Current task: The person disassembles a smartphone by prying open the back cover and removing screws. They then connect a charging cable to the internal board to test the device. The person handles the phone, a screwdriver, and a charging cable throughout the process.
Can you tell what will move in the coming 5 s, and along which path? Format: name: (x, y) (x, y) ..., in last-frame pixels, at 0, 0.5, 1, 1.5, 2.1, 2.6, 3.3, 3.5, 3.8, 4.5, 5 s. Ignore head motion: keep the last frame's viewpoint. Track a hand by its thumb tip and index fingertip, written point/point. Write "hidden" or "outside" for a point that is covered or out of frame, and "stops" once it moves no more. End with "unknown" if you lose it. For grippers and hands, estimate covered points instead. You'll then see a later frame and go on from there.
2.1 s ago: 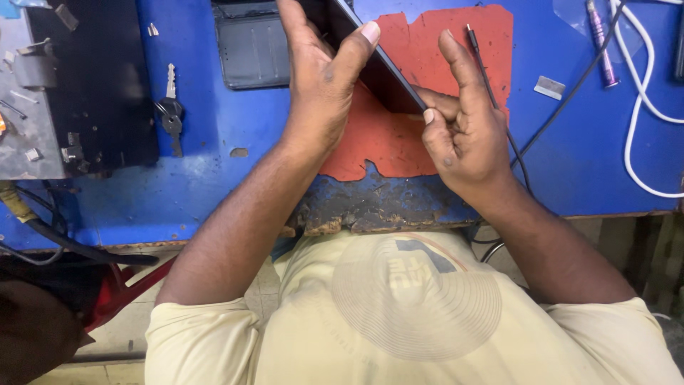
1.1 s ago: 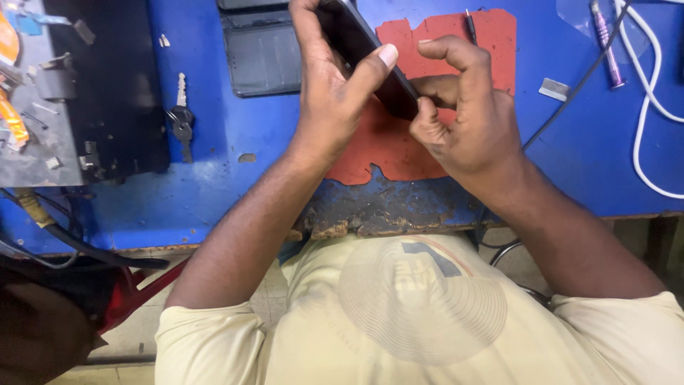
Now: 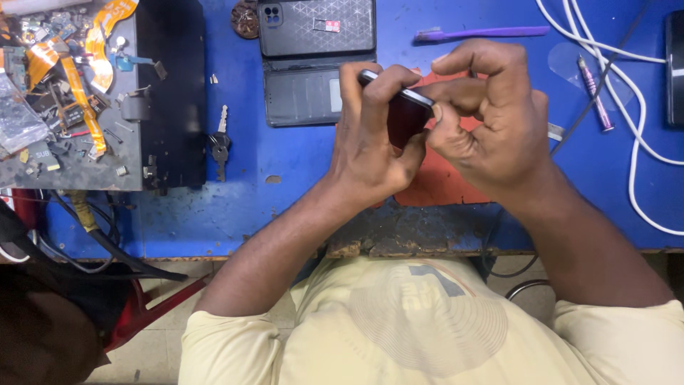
black smartphone: (404, 107) (432, 123) (444, 97) (394, 105) (393, 114) (394, 112) (395, 112) (394, 111) (394, 111) (403, 114) (408, 112)
left hand: (417, 133)/(408, 77) (408, 133)/(437, 86) (429, 131)/(419, 40) (378, 85)/(342, 61) (409, 105)/(368, 75) (412, 104)/(370, 72) (413, 103)/(372, 76) (413, 103)/(371, 75) (413, 103)/(371, 76) (418, 132)/(393, 82) (439, 119)/(407, 68)
right hand: (437, 102)/(464, 64) (453, 118)/(468, 69) (486, 67)/(502, 12) (465, 135)/(498, 133) (442, 140)/(462, 133) (442, 139)/(460, 127) (447, 147)/(465, 134) (447, 146)/(464, 134) (447, 145)/(464, 132) (431, 115)/(455, 103) (430, 91)/(452, 77)

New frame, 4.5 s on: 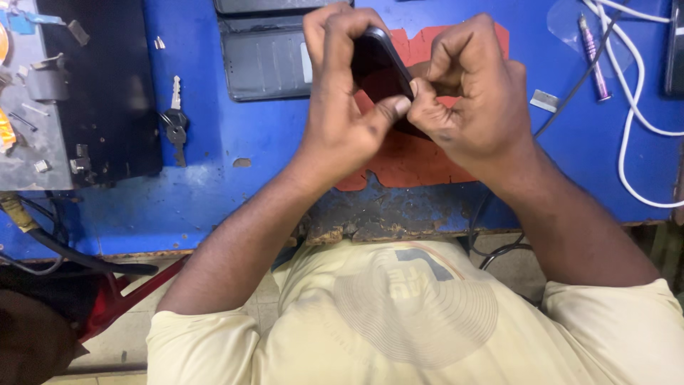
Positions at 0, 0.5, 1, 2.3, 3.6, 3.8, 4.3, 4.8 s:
black smartphone: (387, 77) (394, 75) (413, 86) (457, 105) (328, 47) (341, 49) (355, 61) (365, 65)
grey phone back cover: hidden hidden hidden hidden outside outside (455, 6) (455, 6)
left hand: (404, 99)/(374, 37) (429, 83)/(391, 17) (419, 98)/(418, 38) (439, 135)/(464, 44) outside outside (288, 2)/outside (374, 67)/outside
right hand: (419, 79)/(448, 64) (419, 48)/(446, 29) (458, 72)/(491, 61) (494, 73)/(524, 47) outside outside outside (526, 19)/(529, 5)

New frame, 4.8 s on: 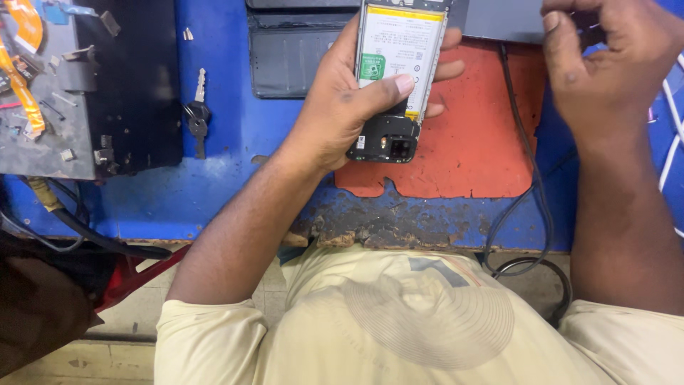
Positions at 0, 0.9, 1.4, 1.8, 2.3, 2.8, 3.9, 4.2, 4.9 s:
black smartphone: (397, 73) (421, 149) (421, 139) stops
purple precision screwdriver: (652, 64) (652, 64) (652, 64) (650, 83) (426, 167) (350, 170) (312, 215) (305, 223) (332, 205)
left hand: (408, 76)/(414, 7) (427, 91)/(412, 110) (399, 55)/(392, 59) (345, 44)/(345, 66) (377, 184)/(374, 101) (375, 174)/(369, 101) (385, 92)/(392, 84) (392, 104)/(397, 97) (396, 116)/(398, 107)
right hand: (565, 36)/(570, 21) (447, 178)/(443, 132) (604, 99)/(609, 89) (654, 114)/(669, 110) (510, 155)/(535, 135) (418, 165)/(430, 144) (426, 157)/(405, 156) (439, 155)/(425, 153) (433, 138)/(418, 131)

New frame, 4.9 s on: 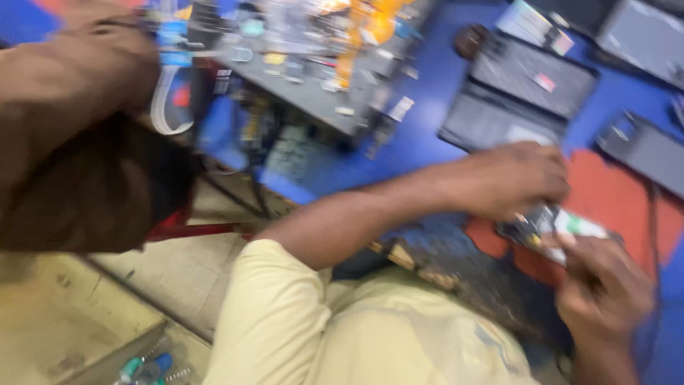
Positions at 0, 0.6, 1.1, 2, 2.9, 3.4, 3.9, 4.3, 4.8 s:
black smartphone: (558, 233) (583, 249) (582, 244) (576, 237) (583, 240) (590, 246) (588, 246) (588, 246) (582, 250)
purple precision screwdriver: (572, 263) (622, 271) (613, 263) hidden hidden (614, 261) (641, 255) (630, 255) (624, 246)
left hand: (541, 209)/(548, 203) (533, 247)/(550, 239) (539, 204)/(544, 204) (535, 209)/(548, 209) (527, 232)/(532, 225) (528, 237)/(535, 229) (550, 208)/(555, 198) unknown
right hand: (566, 243)/(565, 232) (592, 270)/(613, 260) (574, 259)/(594, 250) (560, 265)/(552, 256) (560, 264)/(557, 252) (579, 264)/(585, 258) (596, 248)/(631, 240) (579, 245)/(602, 237) (595, 242)/(588, 235)

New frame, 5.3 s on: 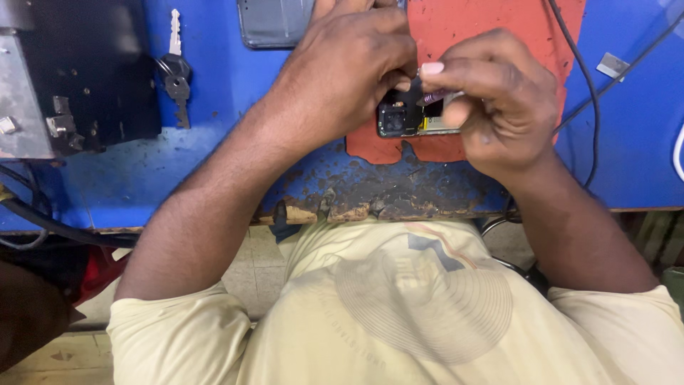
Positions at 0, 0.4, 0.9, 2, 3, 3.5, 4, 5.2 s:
purple precision screwdriver: (438, 96) (439, 93) (456, 94) (461, 57) (443, 64) (434, 68) (442, 65) (453, 64)
left hand: (395, 80)/(400, 72) (393, 98)/(403, 73) (407, 114)/(402, 91) (342, 30)/(366, 19) (379, 56)/(382, 49) (380, 65)/(376, 60) stops
right hand: (457, 86)/(439, 79) (449, 84)/(435, 74) (458, 77)/(470, 58) (462, 57)/(471, 28) (454, 60)/(426, 56) (444, 56)/(436, 44) (467, 64)/(438, 47) (453, 59)/(457, 31)

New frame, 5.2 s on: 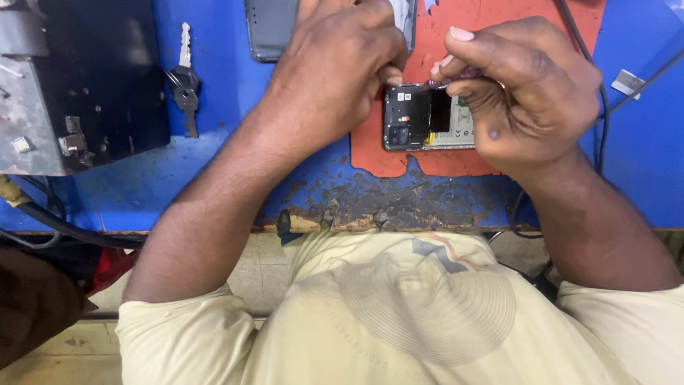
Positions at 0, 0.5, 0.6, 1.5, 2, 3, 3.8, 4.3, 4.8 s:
black smartphone: (447, 115) (429, 120) (429, 120) (424, 132) (422, 126) (449, 121) stops
purple precision screwdriver: (457, 77) (429, 78) (425, 81) hidden hidden (298, 141) (343, 204) (555, 8) (485, 28)
left hand: (387, 74)/(385, 70) (365, 57)/(379, 49) (367, 58)/(375, 58) (381, 86)/(378, 79) (378, 86)/(385, 73) (368, 58)/(380, 46) outside (433, 33)/(431, 33) (360, 30)/(374, 15)
right hand: (458, 71)/(461, 45) (416, 72)/(428, 50) (418, 74)/(426, 48) (415, 81)/(392, 86) (424, 76)/(393, 75) (347, 173)/(316, 155) (349, 182)/(333, 174) (577, 27)/(573, 32) (487, 48)/(522, 8)

